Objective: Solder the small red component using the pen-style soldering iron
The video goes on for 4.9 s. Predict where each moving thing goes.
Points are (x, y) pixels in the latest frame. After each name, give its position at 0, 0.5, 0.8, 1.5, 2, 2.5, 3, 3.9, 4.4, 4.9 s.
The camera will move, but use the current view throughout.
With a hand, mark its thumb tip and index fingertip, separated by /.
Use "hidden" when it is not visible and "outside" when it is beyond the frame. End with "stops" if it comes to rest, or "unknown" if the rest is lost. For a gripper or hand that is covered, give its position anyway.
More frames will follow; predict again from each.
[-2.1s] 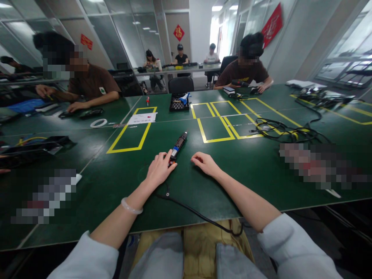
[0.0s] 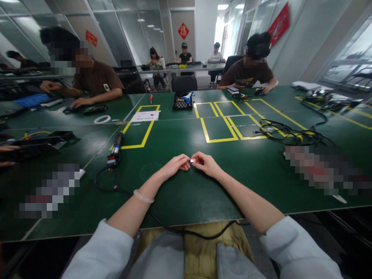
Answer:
black and blue corded soldering iron: (117, 148) (117, 148) (117, 148) (117, 148) (117, 148) (117, 148) (118, 149) (186, 146) (194, 148) (189, 146)
left hand: (190, 158)/(190, 162) (191, 163)/(191, 162) (191, 165)/(190, 161) (192, 166)/(190, 161) (193, 164)/(191, 161) (147, 154)/(142, 146) (127, 159)/(119, 155) (186, 164)/(183, 150) (195, 165)/(192, 151) (186, 161)/(183, 148)

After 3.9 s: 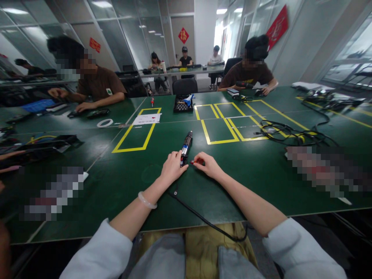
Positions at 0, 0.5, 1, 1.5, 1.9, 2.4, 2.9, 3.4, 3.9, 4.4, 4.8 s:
black and blue corded soldering iron: (186, 148) (194, 150) (189, 148) (137, 147) (114, 149) (111, 151) stops
left hand: (187, 166)/(183, 152) (195, 167)/(192, 153) (187, 163)/(183, 150) (138, 160)/(130, 153) (119, 161)/(107, 158) (152, 152)/(152, 151) (190, 162)/(193, 159) (190, 165)/(190, 164) stops

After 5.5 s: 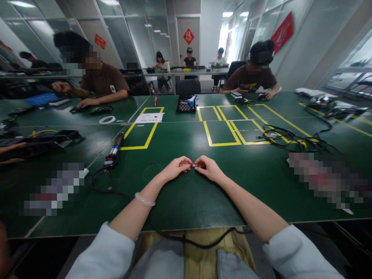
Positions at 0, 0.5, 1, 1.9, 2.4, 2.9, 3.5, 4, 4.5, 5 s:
black and blue corded soldering iron: (116, 150) (117, 148) (143, 150) (200, 152) (201, 151) (199, 149) (146, 146) (122, 147) stops
left hand: (190, 166)/(191, 163) (128, 158)/(116, 152) unknown

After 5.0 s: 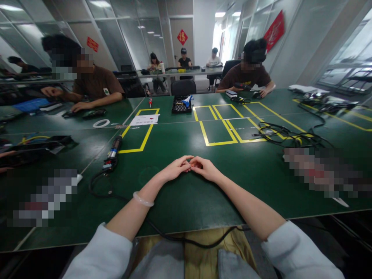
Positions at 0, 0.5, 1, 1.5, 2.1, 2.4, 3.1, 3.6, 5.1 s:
black and blue corded soldering iron: (114, 153) (114, 153) (114, 153) (114, 153) (114, 153) (114, 153) (115, 152) (150, 150) (187, 150)
left hand: (192, 164)/(195, 159) (191, 165)/(190, 164) (190, 168)/(190, 164) (190, 168)/(190, 164) (190, 168)/(190, 165) (164, 156)/(164, 150) (123, 164)/(115, 161) (155, 163)/(149, 155) (186, 167)/(183, 152)

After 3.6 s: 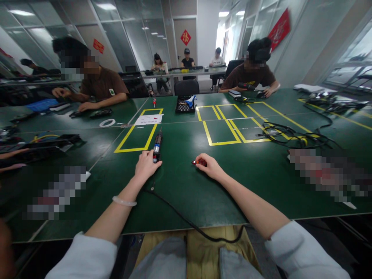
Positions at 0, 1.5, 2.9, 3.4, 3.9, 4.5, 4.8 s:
black and blue corded soldering iron: (157, 147) (193, 148) (119, 146) (118, 150) stops
left hand: (161, 161)/(155, 153) (191, 165)/(188, 151) (123, 154)/(117, 155) (196, 160)/(199, 155) (195, 162)/(195, 164) (197, 167)/(195, 163) (196, 167)/(194, 163)

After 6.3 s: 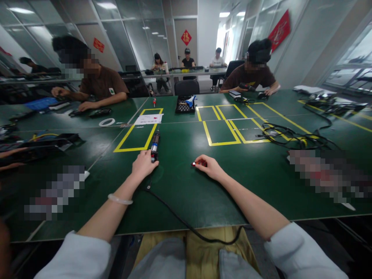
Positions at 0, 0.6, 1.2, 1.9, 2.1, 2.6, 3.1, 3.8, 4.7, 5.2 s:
black and blue corded soldering iron: (155, 147) (195, 150) (196, 149) (160, 147) (141, 147) (117, 149) stops
left hand: (159, 161)/(153, 153) (194, 169)/(192, 155) (198, 166)/(192, 153) (158, 161)/(153, 150) (141, 160)/(134, 152) (120, 160)/(108, 157) (145, 152)/(144, 153) (197, 162)/(197, 159) (198, 164)/(197, 164) (198, 166)/(196, 164)

